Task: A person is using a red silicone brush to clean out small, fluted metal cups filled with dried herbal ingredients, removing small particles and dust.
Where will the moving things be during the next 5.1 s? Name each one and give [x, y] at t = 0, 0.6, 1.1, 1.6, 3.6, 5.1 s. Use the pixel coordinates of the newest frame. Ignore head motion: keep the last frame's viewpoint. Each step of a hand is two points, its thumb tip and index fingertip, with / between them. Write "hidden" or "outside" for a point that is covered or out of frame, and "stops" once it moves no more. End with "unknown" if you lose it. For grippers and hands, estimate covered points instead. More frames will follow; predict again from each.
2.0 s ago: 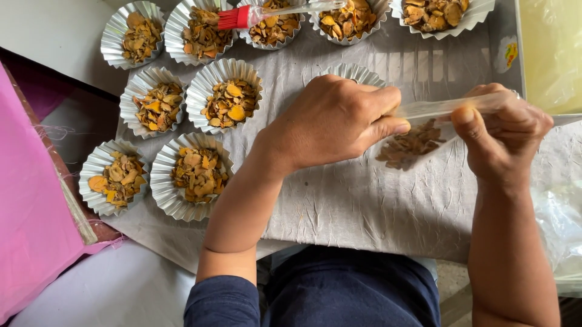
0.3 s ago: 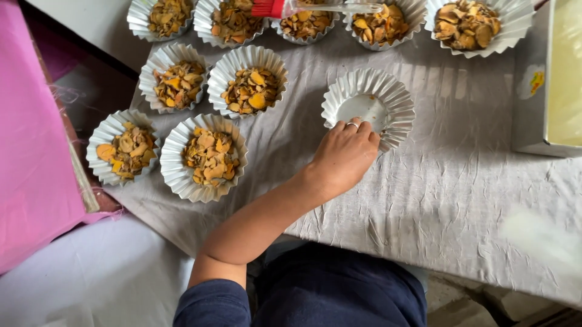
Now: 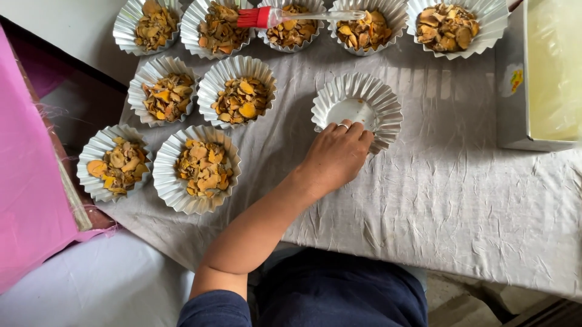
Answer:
red silicone brush with clear handle: [291, 16] [291, 16] [291, 16] [291, 16] hidden [276, 76]
fluted metal cup: [356, 112] [369, 108] [371, 101] [402, 102] [427, 98] [427, 98]
fluted metal cup: [236, 93] [236, 93] [231, 85] [310, 98] [338, 102] [338, 102]
left hand: [356, 151]/[359, 146] [376, 150]/[380, 140] [259, 120]/[257, 96] [330, 137]/[331, 126] unknown

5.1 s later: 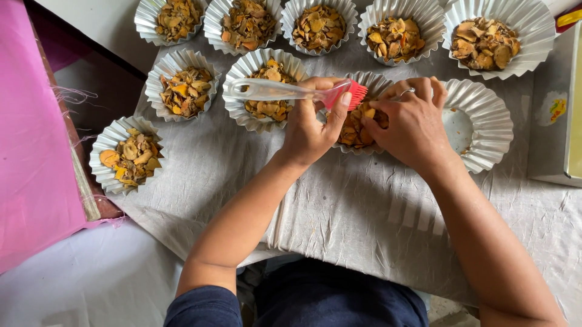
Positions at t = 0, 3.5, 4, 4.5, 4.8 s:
red silicone brush with clear handle: [305, 92] [287, 98] [286, 96] [285, 93] [279, 93]
dried herb slice: [369, 114] [447, 128] stops
left hand: [350, 99]/[334, 85] [342, 94]/[325, 83] [341, 95]/[325, 83] [341, 91]/[325, 77] [335, 87]/[316, 70]

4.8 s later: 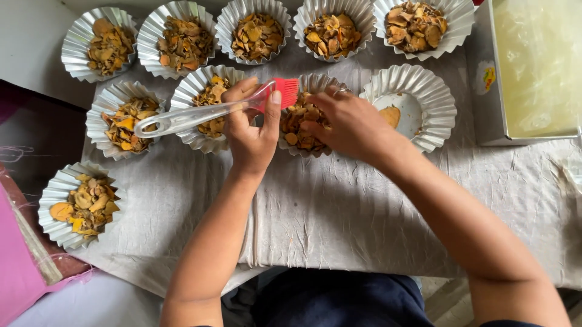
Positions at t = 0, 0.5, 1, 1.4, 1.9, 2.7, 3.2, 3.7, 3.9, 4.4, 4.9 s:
red silicone brush with clear handle: [224, 109] [230, 108] [244, 115] [246, 120] [239, 109] [239, 97] [246, 95] [263, 118] [258, 110] [241, 103] [240, 101]
dried herb slice: hidden [321, 106] [321, 104] [341, 84] [404, 106] [404, 106] hidden hidden hidden hidden hidden
dried herb slice: hidden hidden hidden hidden hidden [419, 67] [409, 105] stops
dried herb slice: hidden hidden hidden hidden hidden hidden hidden [349, 99] [358, 92] [410, 91] [410, 91]
left hand: [278, 93]/[255, 79] [281, 92]/[262, 77] [288, 100]/[273, 84] [287, 101]/[281, 92] [281, 93]/[271, 84] [285, 86]/[275, 79] [291, 85]/[276, 73] [311, 107]/[299, 95] [299, 98]/[293, 90] [286, 87]/[273, 78] [286, 87]/[272, 77]
right hand: [308, 125]/[310, 109] [322, 110]/[315, 95] [327, 100]/[320, 84] [346, 89]/[347, 59] [317, 115]/[319, 108] [414, 79]/[418, 58] [342, 120]/[345, 105] [343, 100]/[344, 91] [368, 89]/[367, 80] [331, 120]/[325, 108] [319, 129]/[323, 122]

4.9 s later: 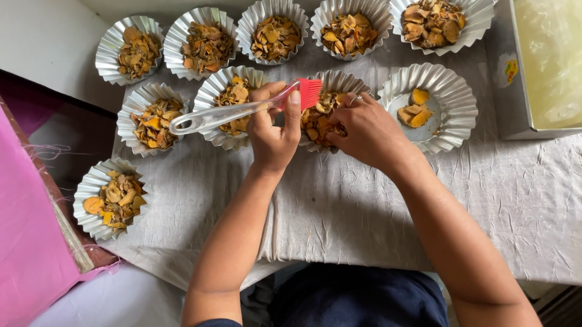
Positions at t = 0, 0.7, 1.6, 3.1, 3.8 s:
red silicone brush with clear handle: [253, 108] [268, 109] [249, 107] [251, 101] [251, 108]
left hand: [296, 94]/[283, 85] [308, 101]/[304, 97] [294, 94]/[282, 88] [294, 91]/[281, 83] [290, 98]/[279, 85]
right hand: [329, 135]/[333, 128] [377, 96]/[381, 93] [327, 116]/[332, 112] [329, 124]/[332, 122] [389, 100]/[398, 94]

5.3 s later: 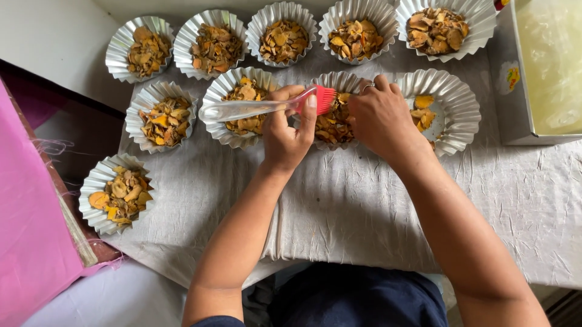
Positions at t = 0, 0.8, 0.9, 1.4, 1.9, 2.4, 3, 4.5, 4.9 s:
red silicone brush with clear handle: [271, 106] [265, 106] [265, 106] [264, 104] [270, 107] [283, 103] [277, 102] [263, 101] [264, 100]
fluted metal cup: [435, 112] [435, 112] [435, 112] [435, 112] [435, 112] [435, 109] [439, 99] stops
left hand: [315, 98]/[304, 89] [306, 101]/[295, 90] [307, 97]/[295, 88] [307, 96]/[294, 87] [311, 99]/[302, 92] [322, 101]/[312, 88] [319, 104]/[312, 90] [302, 97]/[288, 82] [304, 95]/[289, 81]
right hand: [356, 121]/[359, 114] [405, 108]/[410, 108] [379, 107]/[381, 100] [343, 115]/[354, 117] [362, 107]/[362, 100] [382, 118]/[396, 105] [372, 103]/[371, 96] [378, 101]/[392, 89] [338, 118]/[346, 118]

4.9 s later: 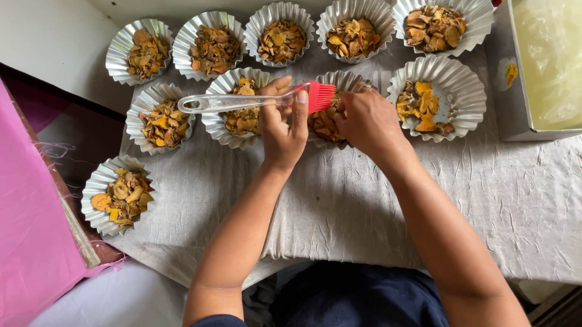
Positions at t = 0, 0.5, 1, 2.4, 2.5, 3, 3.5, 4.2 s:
red silicone brush with clear handle: [262, 100] [273, 105] [264, 101] [266, 100] [268, 101] [265, 101] [274, 104] [261, 99]
left hand: [302, 95]/[287, 80] [313, 98]/[305, 88] [305, 94]/[293, 83] [306, 97]/[297, 87] [307, 98]/[299, 88] [305, 95]/[295, 87] [314, 101]/[304, 92] [302, 93]/[291, 85]
right hand: [337, 117]/[345, 117] [379, 96]/[383, 85] [339, 117]/[346, 108] [425, 87]/[431, 83] [427, 87]/[439, 99] [339, 127]/[346, 122] [346, 99]/[344, 91] [343, 118]/[348, 112]

